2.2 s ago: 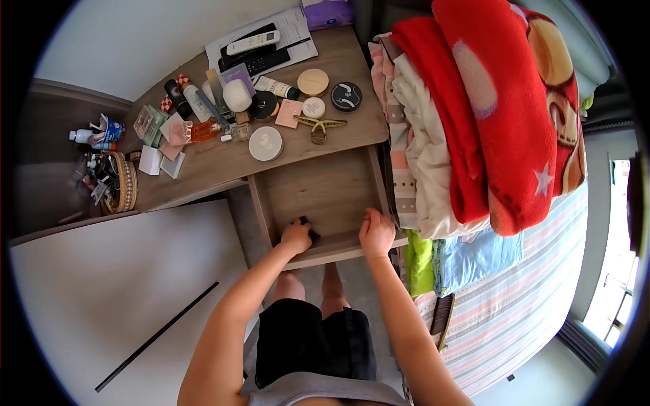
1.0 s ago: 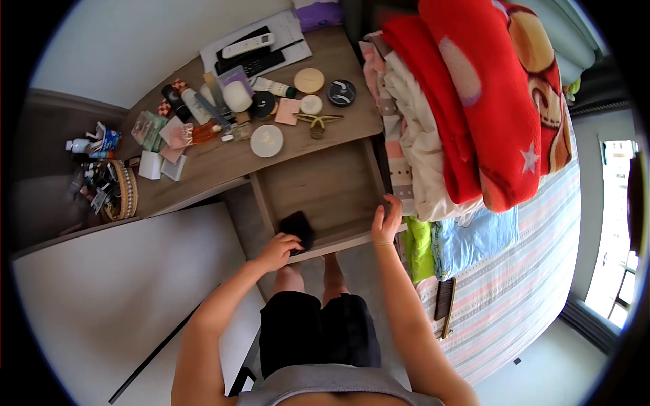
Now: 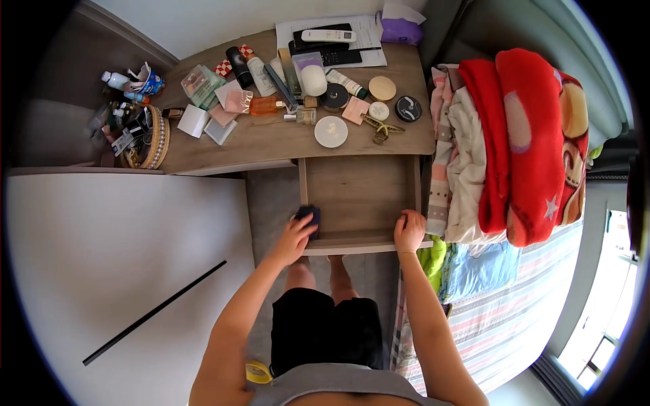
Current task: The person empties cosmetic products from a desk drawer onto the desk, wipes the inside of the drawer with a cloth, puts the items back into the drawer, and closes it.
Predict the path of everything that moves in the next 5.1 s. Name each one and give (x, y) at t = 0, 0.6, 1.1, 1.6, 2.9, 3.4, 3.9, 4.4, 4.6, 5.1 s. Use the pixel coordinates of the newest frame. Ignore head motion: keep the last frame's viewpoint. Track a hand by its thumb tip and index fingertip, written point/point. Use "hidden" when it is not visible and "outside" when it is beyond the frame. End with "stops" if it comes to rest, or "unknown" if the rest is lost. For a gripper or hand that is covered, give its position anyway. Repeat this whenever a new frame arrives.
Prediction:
dark navy cloth: (309, 219) (392, 227) (368, 216) (390, 192) (267, 137) (259, 141) stops
stack of mint green plastic cases: (202, 88) (202, 88) (202, 88) (202, 88) (202, 88) (202, 88) (214, 89) (216, 100) (204, 97) (187, 79)
clear eyeshadow palette: hidden hidden hidden hidden (195, 80) (195, 80) (213, 77) (223, 79) (219, 78) (245, 80)
left hand: (306, 237)/(315, 228) (389, 227)/(396, 221) (360, 225)/(376, 222) (388, 207)/(401, 199) (238, 152)/(249, 143) (197, 86)/(188, 88) (209, 85)/(206, 85) (209, 95)/(213, 98) (205, 86)/(212, 91) (190, 77)/(182, 73)
right hand: (404, 217)/(405, 213) (409, 218)/(409, 214) (408, 219)/(409, 215) (408, 219)/(408, 215) (274, 166)/(287, 154) (281, 162)/(291, 152) (268, 159)/(278, 150) (265, 158)/(274, 149) (266, 160)/(275, 151) (272, 158)/(279, 151)

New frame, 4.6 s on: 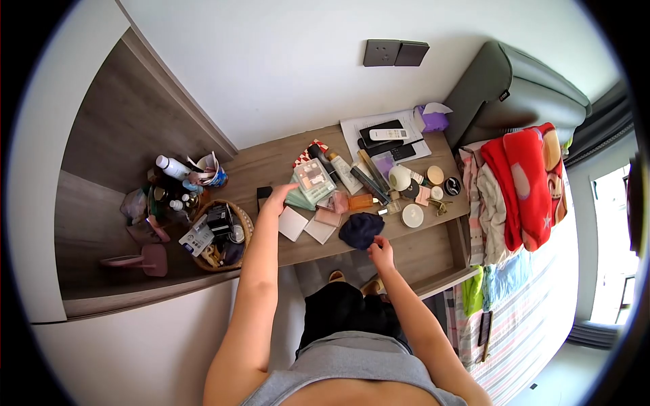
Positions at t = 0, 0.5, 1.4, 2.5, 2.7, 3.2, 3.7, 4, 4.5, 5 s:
stack of mint green plastic cases: (300, 196) (287, 179) (363, 219) (410, 238) (415, 240) (432, 246) (411, 242) (406, 229) (389, 229) (393, 234)
mint green eyelash case: hidden (346, 178) (346, 178) (346, 178) (346, 178) (346, 178) (344, 178) (348, 175) (341, 181) (390, 229)
clear eyeshadow palette: (313, 178) (343, 184) stops
left hand: (297, 184)/(299, 188) (287, 177)/(271, 170) (343, 221)/(332, 204) (352, 228)/(341, 214) (385, 237)/(378, 222) (411, 249)/(406, 235) (337, 182)/(321, 175) (341, 184)/(337, 175) (336, 186)/(333, 182) (369, 226)/(386, 226)
right hand: (372, 245)/(374, 237) (376, 243)/(377, 236) (389, 218)/(383, 213) (434, 235)/(426, 229) (442, 238)/(434, 232) (436, 257)/(428, 243) (419, 249)/(414, 241) (413, 237)/(410, 228) (397, 235)/(394, 229) (405, 236)/(394, 231)

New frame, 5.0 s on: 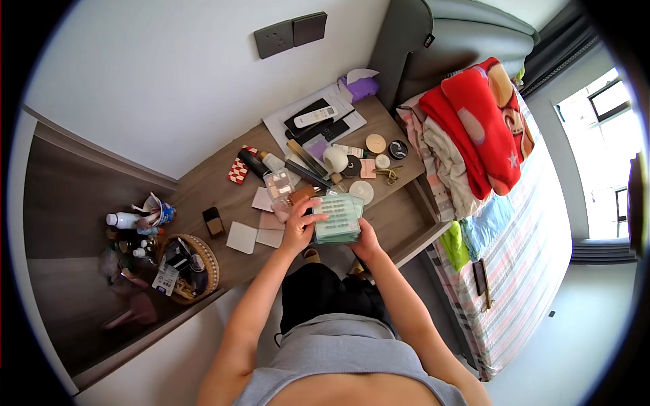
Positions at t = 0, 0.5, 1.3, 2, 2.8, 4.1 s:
stack of mint green plastic cases: (338, 222) (371, 223) (356, 218) (357, 218) (387, 230) (360, 220)
mint green eyelash case: (335, 216) (366, 226) (353, 222) (354, 223) (381, 232) (357, 221)
left hand: (311, 221)/(326, 217) (363, 243)/(344, 219) (350, 228)/(339, 212) (351, 228)/(334, 208) (362, 246)/(347, 242) (367, 253)/(353, 248)
right hand: (354, 219)/(342, 216) (374, 238)/(369, 217) (366, 221)/(362, 197) (360, 226)/(361, 203) (390, 233)/(393, 233) (365, 240)/(357, 232)

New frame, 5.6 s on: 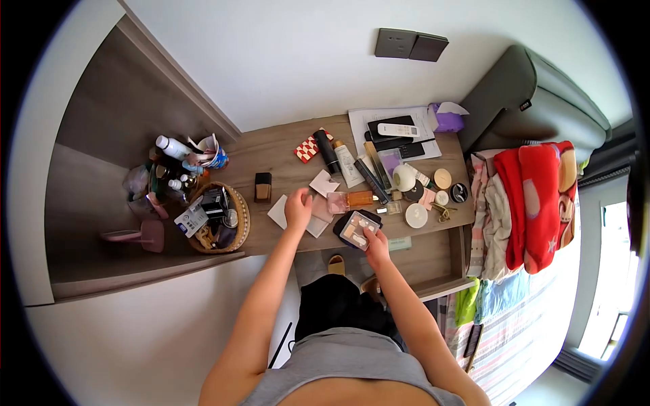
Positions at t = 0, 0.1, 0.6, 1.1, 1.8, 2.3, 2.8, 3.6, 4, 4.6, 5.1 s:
clear eyeshadow palette: (360, 229) (361, 234) (369, 237) (366, 237) (365, 235) (361, 246) hidden hidden hidden hidden hidden
dusty pink square palette: (322, 208) (322, 208) (322, 208) (318, 202) (331, 222) (363, 245) (370, 248) hidden hidden hidden hidden
pale gray square palette: (316, 225) (316, 225) (316, 225) (316, 225) (316, 225) (316, 225) (322, 223) (374, 245) (375, 243) hidden hidden
pale pink square compact: (324, 183) (324, 183) (310, 180) (316, 176) (316, 176) (316, 176) (316, 176) (316, 176) (321, 178) (384, 238) (387, 246)
left hand: (313, 195)/(306, 190) (320, 186)/(308, 181) (305, 178)/(298, 178) (315, 195)/(310, 195) (318, 221)/(316, 214) (348, 237)/(348, 230) (329, 236)/(309, 212) (321, 197)/(314, 182) (329, 190)/(315, 170) (363, 229)/(360, 216) (345, 213)/(341, 188)
right hand: (366, 228)/(363, 224) (368, 231)/(365, 227) (378, 237)/(375, 232) (377, 237)/(373, 232) (378, 234)/(372, 230) (371, 240)/(367, 235) (379, 244)/(377, 239) (383, 245)/(382, 240) (384, 243)/(385, 238) (387, 237)/(389, 232) (391, 244)/(391, 240)

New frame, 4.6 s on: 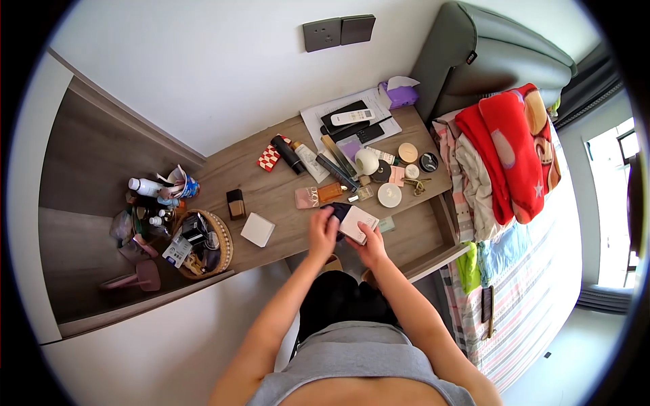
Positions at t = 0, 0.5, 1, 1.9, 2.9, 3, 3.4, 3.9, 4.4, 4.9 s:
pink compact with silver lettering: (307, 197) (311, 198) (347, 230) (288, 224) (412, 225) (411, 229) (387, 243) stops
left hand: (336, 221)/(330, 209) (316, 209)/(307, 186) (345, 240)/(330, 206) (300, 236)/(276, 219) (376, 249)/(365, 243) (376, 250)/(366, 245) (376, 252)/(366, 246) (379, 257)/(370, 246) (377, 259)/(366, 252) (345, 200)/(342, 198)
right hand: (361, 223)/(363, 218) (367, 228)/(367, 225) (346, 234)/(350, 223) (302, 232)/(293, 205) (416, 230)/(415, 230) (415, 234)/(413, 233) (392, 248)/(389, 247) (384, 245)/(388, 238) (402, 240)/(403, 235) (384, 206)/(384, 201)

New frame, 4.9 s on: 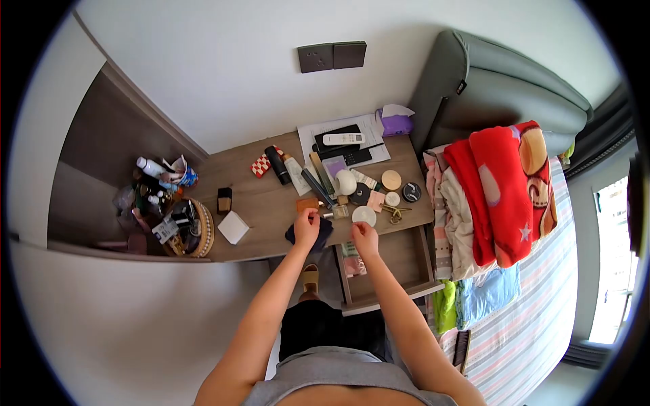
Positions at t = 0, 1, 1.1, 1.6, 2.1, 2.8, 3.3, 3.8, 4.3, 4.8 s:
rounded white jar: (346, 182) (276, 202) stops
purple rectangular palette: (335, 166) (343, 162) (345, 164) (342, 166) (307, 204) (314, 222) (330, 236) (332, 240) (322, 250) (348, 251)
red and cream checkered palette: (264, 162) (264, 162) (264, 162) (264, 162) (268, 158) (280, 209) (311, 230) (319, 240) (309, 247) (342, 255)
round white compact: (364, 216) (364, 216) (364, 216) (364, 216) (364, 216) (364, 216) (364, 216) (364, 216) (362, 216) (359, 256)
left hand: (317, 214)/(315, 212) (276, 196)/(272, 193) (275, 196)/(269, 193) (271, 201)/(266, 197) (265, 166)/(256, 155) (274, 208)/(275, 208) (301, 230)/(300, 223) (315, 237)/(313, 223) (306, 244)/(303, 233) (342, 257)/(336, 251)
right hand: (353, 227)/(355, 222) (336, 171)/(342, 162) (332, 173)/(340, 162) (335, 173)/(352, 162) (303, 193)/(304, 199) (318, 218)/(317, 218) (329, 233)/(327, 230) (329, 240)/(330, 236) (356, 229)/(373, 207) (351, 272)/(371, 242)

